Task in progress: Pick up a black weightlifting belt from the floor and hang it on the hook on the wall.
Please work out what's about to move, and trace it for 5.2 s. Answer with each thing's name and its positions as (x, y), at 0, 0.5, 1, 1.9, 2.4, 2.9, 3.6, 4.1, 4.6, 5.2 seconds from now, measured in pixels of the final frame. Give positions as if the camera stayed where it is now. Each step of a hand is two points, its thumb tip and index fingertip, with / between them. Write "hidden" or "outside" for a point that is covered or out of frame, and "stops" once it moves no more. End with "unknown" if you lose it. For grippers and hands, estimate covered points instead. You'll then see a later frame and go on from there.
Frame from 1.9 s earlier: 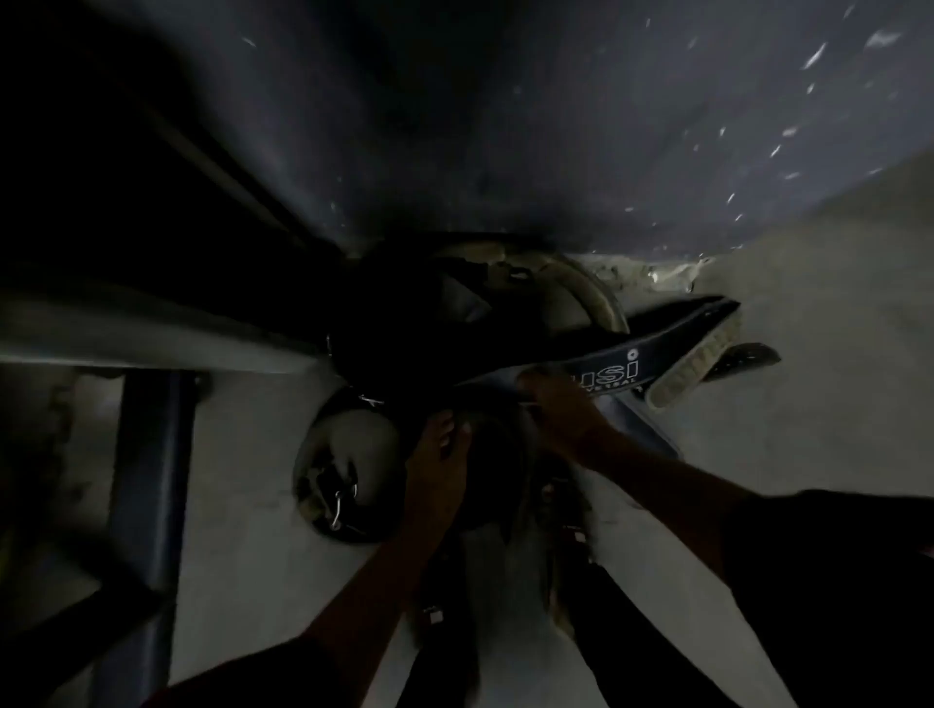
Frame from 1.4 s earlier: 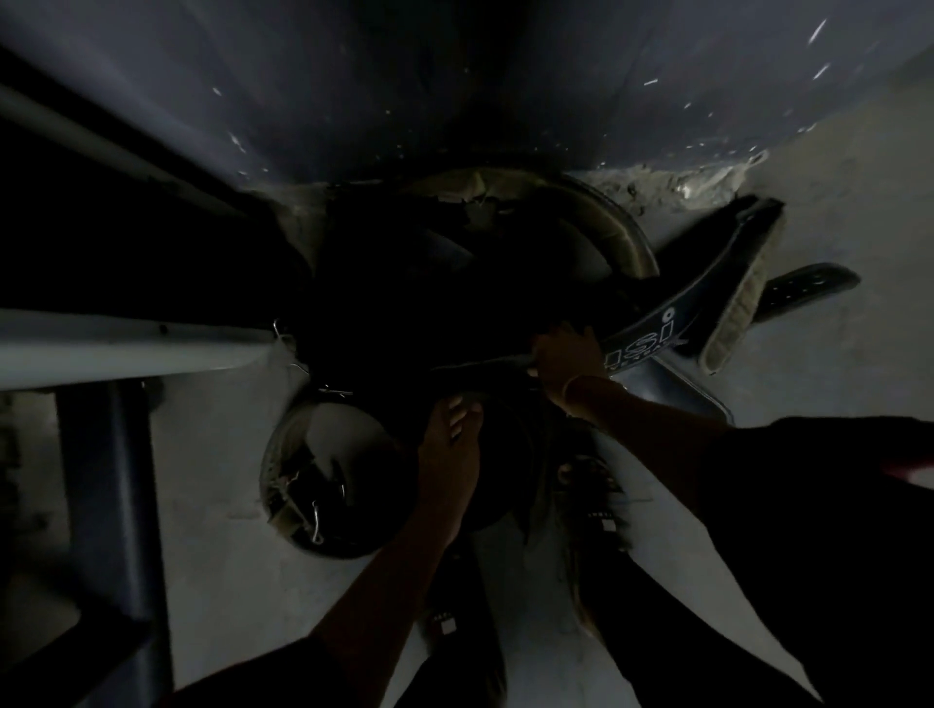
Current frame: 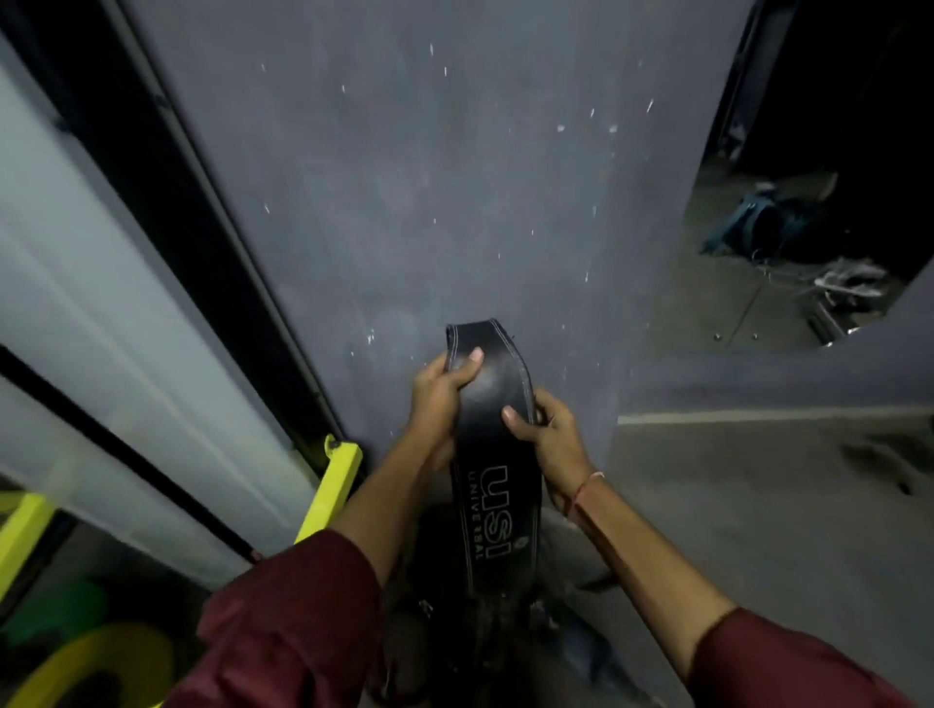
black USI leather weightlifting belt: (496, 489) (458, 291) (424, 201) (441, 123) (476, 8) (469, 134) (444, 125) (453, 274) (500, 386) (453, 437)
left hand: (484, 361)/(489, 361) (435, 97)/(440, 76) outside outside (500, 317)/(472, 272) outside outside (387, 16)/(455, 96) (363, 1)/(443, 37) outside
right hand: (504, 414)/(501, 397) (472, 242)/(471, 222) (445, 237)/(445, 213) (439, 60)/(453, 3) outside (467, 38)/(482, 14) (459, 225)/(468, 168) (460, 29)/outside (458, 214)/(471, 154) (473, 257)/(490, 264)

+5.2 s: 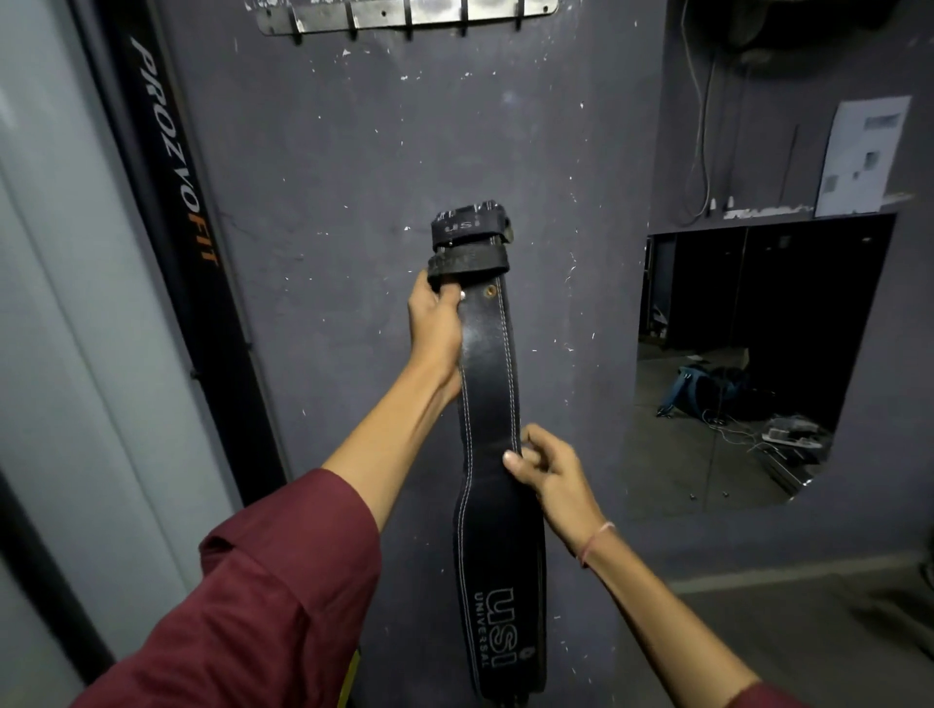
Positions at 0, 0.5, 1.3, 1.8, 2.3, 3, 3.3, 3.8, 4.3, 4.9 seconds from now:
black USI leather weightlifting belt: (502, 606) (479, 613) (512, 595) (513, 581) (520, 618) (497, 626) (472, 614) (437, 612) (447, 540) (539, 347)
left hand: (462, 288)/(465, 274) (446, 290)/(449, 270) (502, 390)/(477, 367) (488, 393)/(489, 374) (449, 220)/(488, 257) (445, 260)/(450, 257) (426, 259)/(437, 267) (387, 272)/(405, 292) (415, 224)/(427, 249) (487, 54)/(496, 75)
right hand: (501, 463)/(514, 468) (477, 443)/(493, 450) (517, 278)/(506, 285) (530, 284)/(526, 287) (511, 344)/(507, 347) (513, 352)/(502, 296) (496, 280)/(501, 255) (463, 284)/(447, 286) (492, 239)/(473, 254) (553, 60)/(541, 83)

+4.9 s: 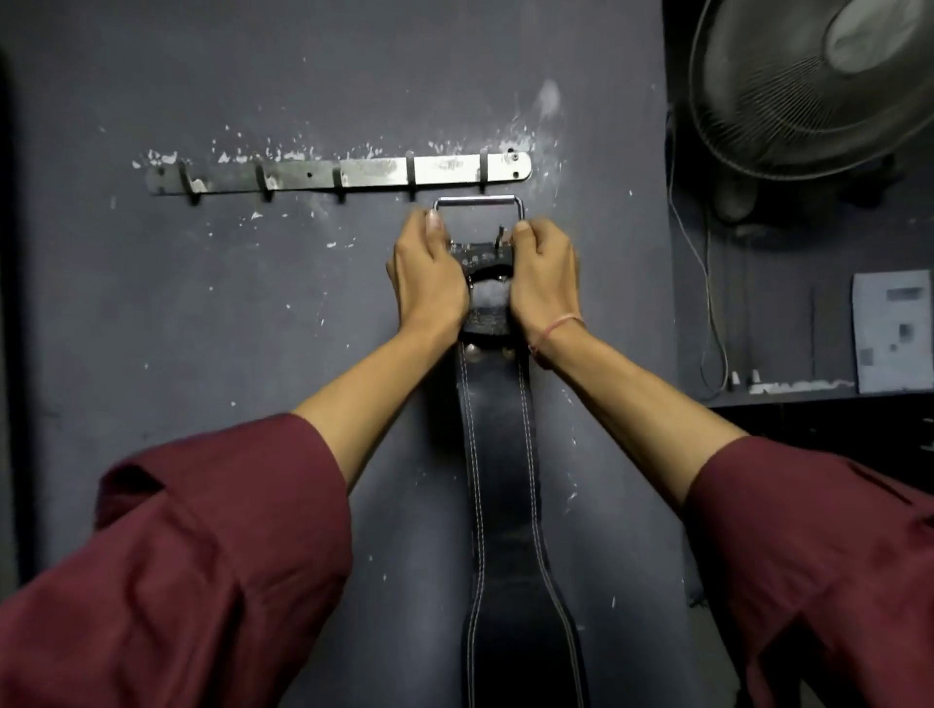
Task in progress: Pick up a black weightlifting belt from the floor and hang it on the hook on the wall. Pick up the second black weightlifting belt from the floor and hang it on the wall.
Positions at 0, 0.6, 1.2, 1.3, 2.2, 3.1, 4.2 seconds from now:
black USI leather weightlifting belt: (522, 657) (500, 545) (512, 612) (520, 620) stops
left hand: (428, 217)/(443, 242) (431, 159)/(445, 183) (448, 289)/(442, 296) (440, 346)/(435, 339) outside outside outside
right hand: (524, 225)/(509, 253) (520, 175)/(508, 186) (491, 275)/(519, 252) (487, 336)/(520, 306) outside outside outside

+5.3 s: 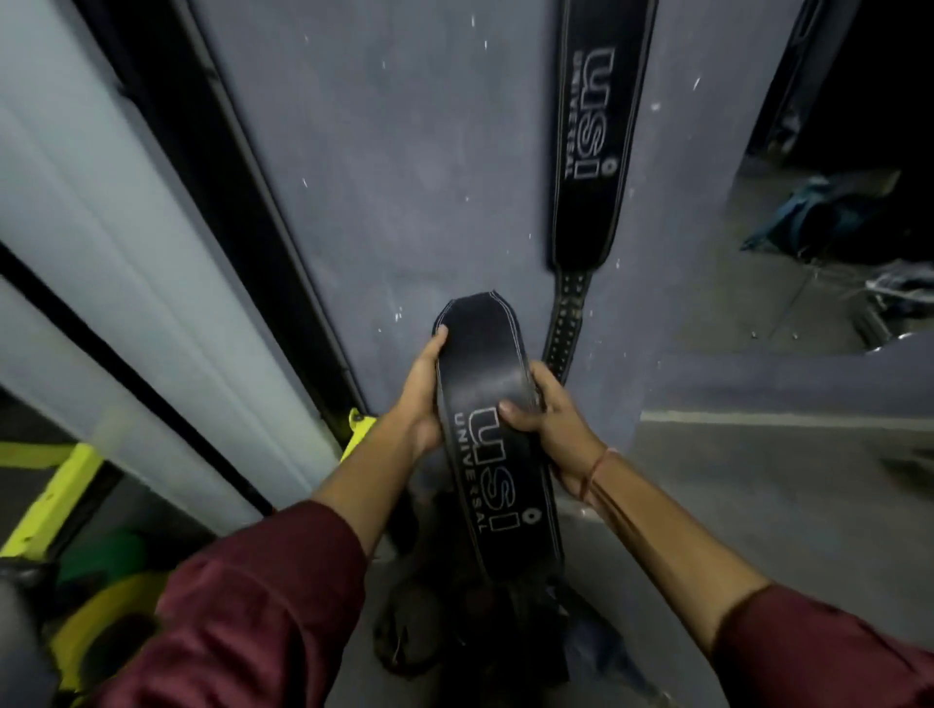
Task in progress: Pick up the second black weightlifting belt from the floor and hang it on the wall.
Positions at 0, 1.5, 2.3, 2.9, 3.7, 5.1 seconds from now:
black USI leather weightlifting belt: (493, 453) (447, 322) (395, 202) (400, 167) (436, 338) (338, 570)
left hand: (452, 328)/(491, 352) outside outside (457, 146)/(472, 160) outside outside
right hand: (500, 415)/(497, 380) (481, 210)/(514, 142) (445, 18)/outside outside (489, 286)/(505, 235) (474, 255)/(527, 292)

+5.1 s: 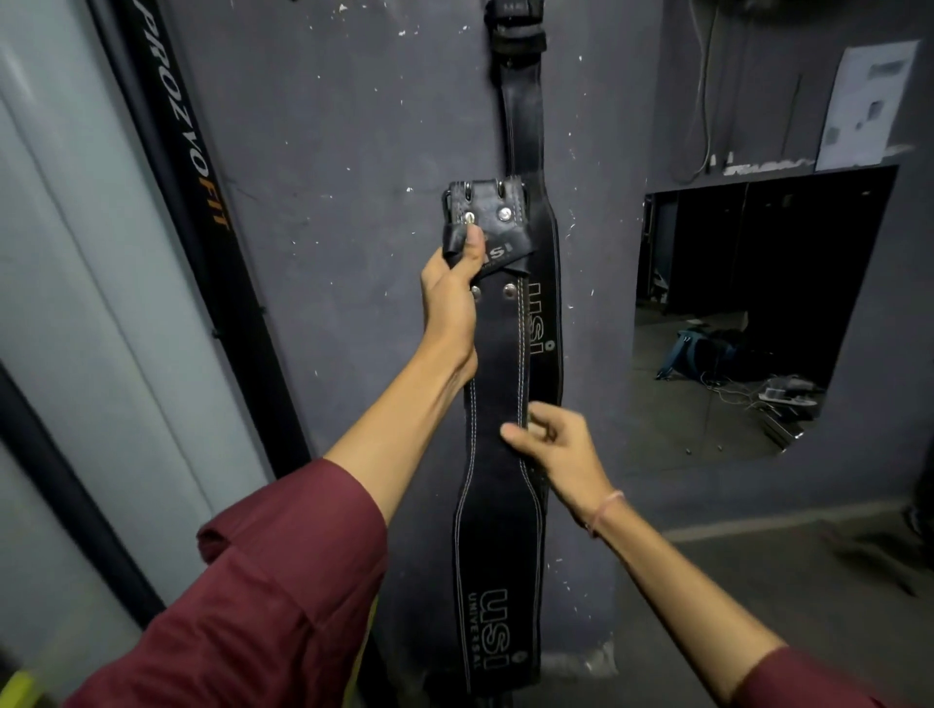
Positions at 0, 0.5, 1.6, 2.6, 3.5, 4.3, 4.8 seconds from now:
black USI leather weightlifting belt: (499, 606) (513, 596) (497, 624) (489, 613) (437, 557) (482, 262) (485, 239)
left hand: (483, 226)/(491, 236) (512, 312)/(494, 312) (438, 240)/(458, 275) (449, 279)/(463, 287) (395, 261)/(421, 289) outside/(446, 37) outside
right hand: (498, 428)/(533, 447) (507, 311)/(512, 325) (479, 442)/(477, 411) (488, 283)/(491, 262) (470, 263)/(454, 292) (499, 0)/(492, 27) outside

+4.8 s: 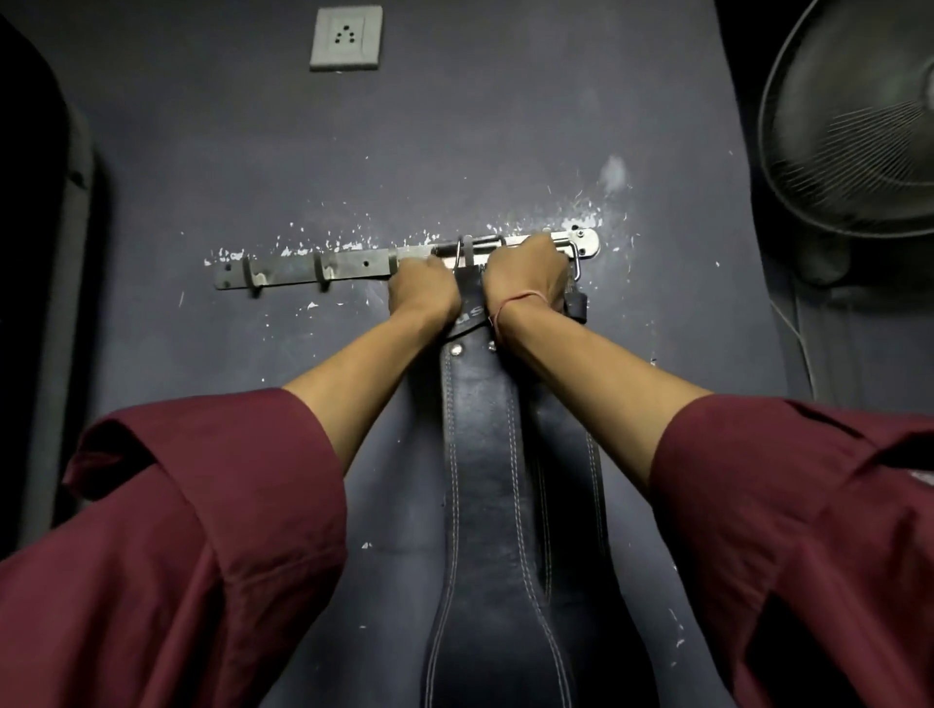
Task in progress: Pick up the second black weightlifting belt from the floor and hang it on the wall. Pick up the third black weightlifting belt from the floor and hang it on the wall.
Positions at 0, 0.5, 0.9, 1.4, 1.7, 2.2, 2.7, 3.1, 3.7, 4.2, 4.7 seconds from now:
black USI leather weightlifting belt: (496, 664) outside outside outside stops
left hand: (424, 258)/(428, 277) (420, 327)/(444, 350) (367, 706)/(390, 655) unknown
right hand: (520, 254)/(517, 252) (491, 353)/(497, 319) outside/(442, 666) unknown

